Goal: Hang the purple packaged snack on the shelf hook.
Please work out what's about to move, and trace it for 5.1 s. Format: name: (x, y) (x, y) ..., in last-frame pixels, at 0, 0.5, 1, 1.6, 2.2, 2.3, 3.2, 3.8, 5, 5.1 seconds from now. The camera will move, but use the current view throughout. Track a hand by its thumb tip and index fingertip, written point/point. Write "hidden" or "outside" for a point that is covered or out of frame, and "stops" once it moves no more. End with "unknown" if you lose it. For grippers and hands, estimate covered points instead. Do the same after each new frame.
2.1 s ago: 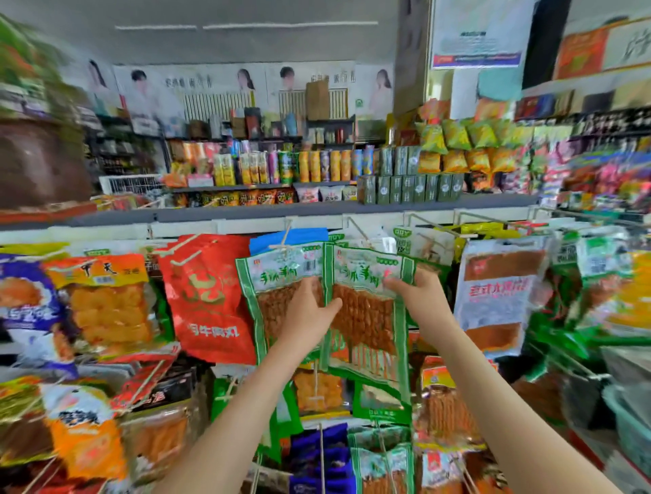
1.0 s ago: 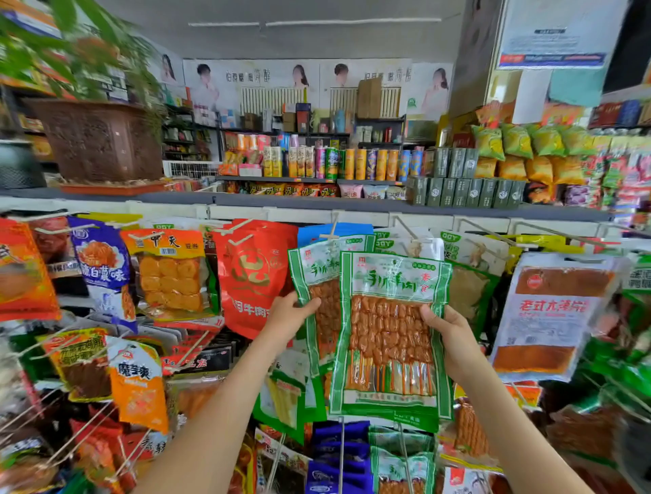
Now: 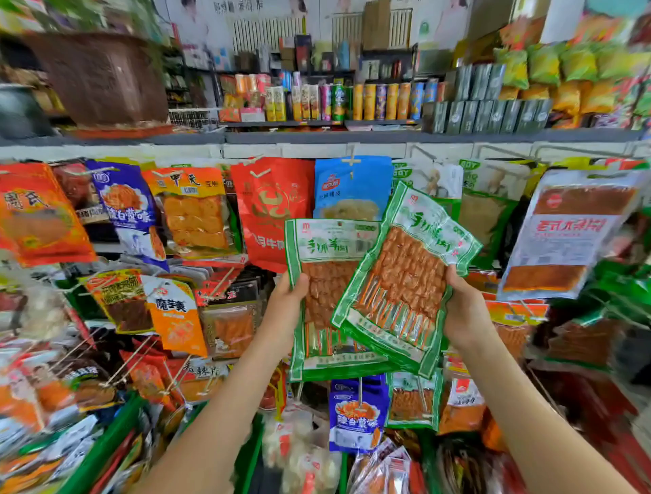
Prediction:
green packet of brown skewers: (405, 280) (389, 383) (376, 392) (374, 390) (395, 446) (404, 448) (592, 429) (565, 372) (570, 313) (590, 313)
green packet of brown skewers: (328, 300) (334, 376) (321, 361) (308, 401) (323, 480) (332, 480) hidden hidden hidden hidden
white packet of brown spicy sheets: (566, 234) (566, 234) (566, 234) (566, 234) (566, 234) (566, 234) (566, 234) (566, 234) (574, 220) (576, 219)
left hand: (308, 271)/(305, 261) (338, 335)/(331, 350) (371, 360)/(378, 364) (332, 363)/(344, 376) (396, 434)/(378, 399) (404, 440)/(394, 408) (534, 372)/(508, 342) (527, 310)/(525, 319) (557, 217)/(534, 206) (569, 210)/(552, 202)
right hand: (441, 266)/(421, 267) (409, 354)/(407, 353) (368, 359)/(350, 351) (399, 366)/(403, 364) (422, 380)/(424, 377) (442, 393)/(444, 376) (567, 379)/(572, 384) (533, 310)/(527, 317) (571, 260)/(575, 264) (593, 258)/(593, 263)

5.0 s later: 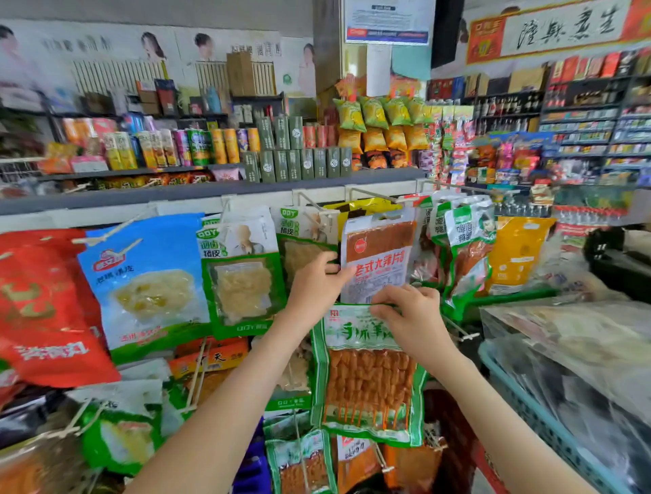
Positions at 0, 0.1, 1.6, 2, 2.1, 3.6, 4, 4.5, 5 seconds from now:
green packet of brown skewers: (368, 375) (386, 369) outside outside outside outside stops
white packet of brown spicy sheets: (378, 260) (380, 258) outside outside outside outside stops
blue pork skin packet: outside outside outside outside outside outside outside (94, 493) (131, 306)
left hand: (356, 263)/(342, 252) (366, 254)/(356, 245) outside outside outside outside outside (89, 431)/(96, 423) (91, 254)/(98, 261)
right hand: (375, 305)/(375, 312) (392, 299)/(390, 307) outside outside outside outside outside (119, 423)/(128, 424) (137, 254)/(140, 252)

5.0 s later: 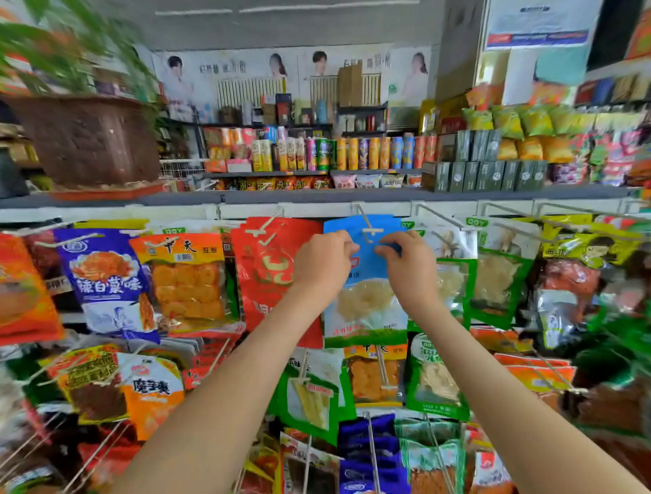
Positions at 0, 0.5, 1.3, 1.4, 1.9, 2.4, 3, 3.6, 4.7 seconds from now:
blue pork skin packet: (366, 287) (363, 286) (368, 270) (364, 275) stops
red beef ball packet: outside outside outside outside outside outside outside outside (236, 393)
left hand: (352, 240)/(348, 247) (344, 228)/(340, 233) (342, 332)/(332, 303) (335, 394)/(327, 359) outside outside outside outside (216, 319)/(219, 323)
right hand: (381, 245)/(379, 244) (373, 230)/(372, 239) (358, 317)/(355, 296) (344, 373)/(338, 358) outside outside outside outside (234, 319)/(242, 317)

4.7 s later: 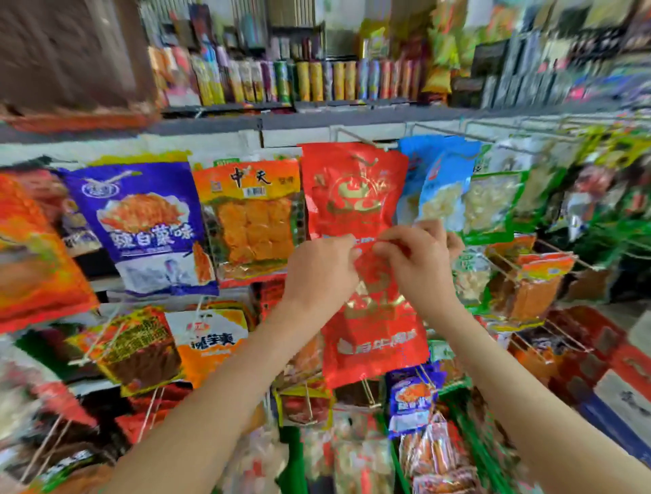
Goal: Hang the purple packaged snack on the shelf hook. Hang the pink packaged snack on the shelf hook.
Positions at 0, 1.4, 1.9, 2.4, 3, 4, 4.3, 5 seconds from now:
red beef ball packet: (371, 316) (360, 231) (367, 214) stops
orange packet of brown tofu rolls: (254, 219) (254, 219) (254, 219) (263, 223) (272, 281) (463, 344) (451, 326) (443, 318)
left hand: (355, 245)/(350, 251) (353, 154)/(343, 162) (245, 217)/(258, 188) (228, 166)/(230, 169) (263, 220)/(261, 231) (463, 304)/(460, 315) (453, 291)/(450, 293) (442, 281)/(438, 286)
right hand: (377, 242)/(379, 241) (377, 154)/(378, 161) (291, 200)/(289, 164) (256, 166)/(257, 171) (268, 223)/(270, 223) (468, 304)/(467, 311) (463, 292)/(457, 291) (450, 283)/(444, 285)

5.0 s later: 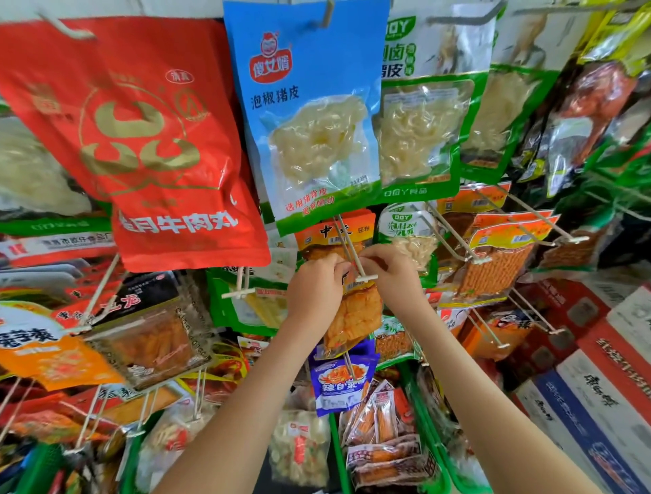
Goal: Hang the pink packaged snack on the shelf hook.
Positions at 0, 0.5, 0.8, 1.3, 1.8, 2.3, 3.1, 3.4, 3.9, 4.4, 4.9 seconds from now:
orange packet of brown tofu rolls: (352, 306) (350, 255) (340, 266) stops
green and white pork skin packet: (31, 173) (31, 173) (31, 173) (31, 173) (18, 153) (20, 153) (61, 251) (242, 278) (531, 253) (470, 332) (446, 353)
left hand: (346, 257)/(344, 264) (334, 264)/(334, 229) (302, 313)/(299, 293) outside outside outside outside (115, 108)/(118, 142) (454, 192)/(461, 182) (489, 288)/(473, 283) (471, 306)/(462, 317)
right hand: (360, 260)/(353, 262) (347, 232)/(360, 203) (328, 320)/(325, 318) outside outside outside outside (130, 106)/(154, 119) (611, 179)/(601, 186) (515, 278)/(514, 285) (479, 302)/(474, 305)

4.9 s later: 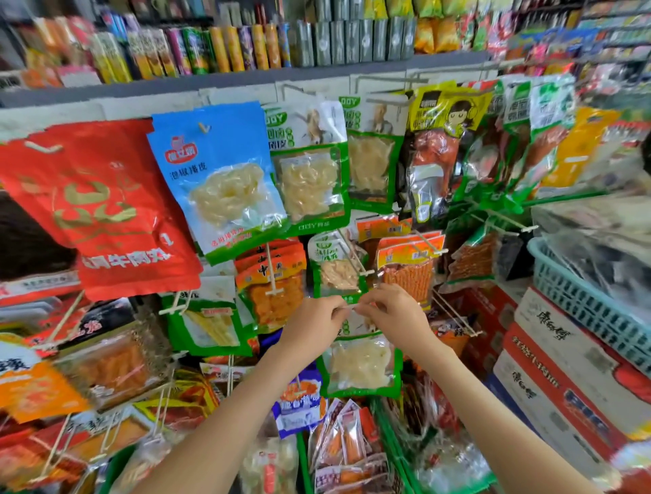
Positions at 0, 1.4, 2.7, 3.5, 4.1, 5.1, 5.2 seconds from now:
green and white pork skin packet: (359, 351) (311, 169) (289, 150) hidden hidden (178, 186) (178, 186)
purple spicy cabbage snack packet: outside outside outside outside outside (90, 437) (131, 459)
left hand: (348, 305)/(347, 314) (289, 111)/(276, 127) (247, 212)/(243, 164) outside outside outside (69, 396)/(67, 402)
right hand: (357, 302)/(356, 305) (322, 100)/(319, 108) (261, 180)/(260, 156) outside outside (14, 385)/(22, 385) (81, 402)/(83, 400)

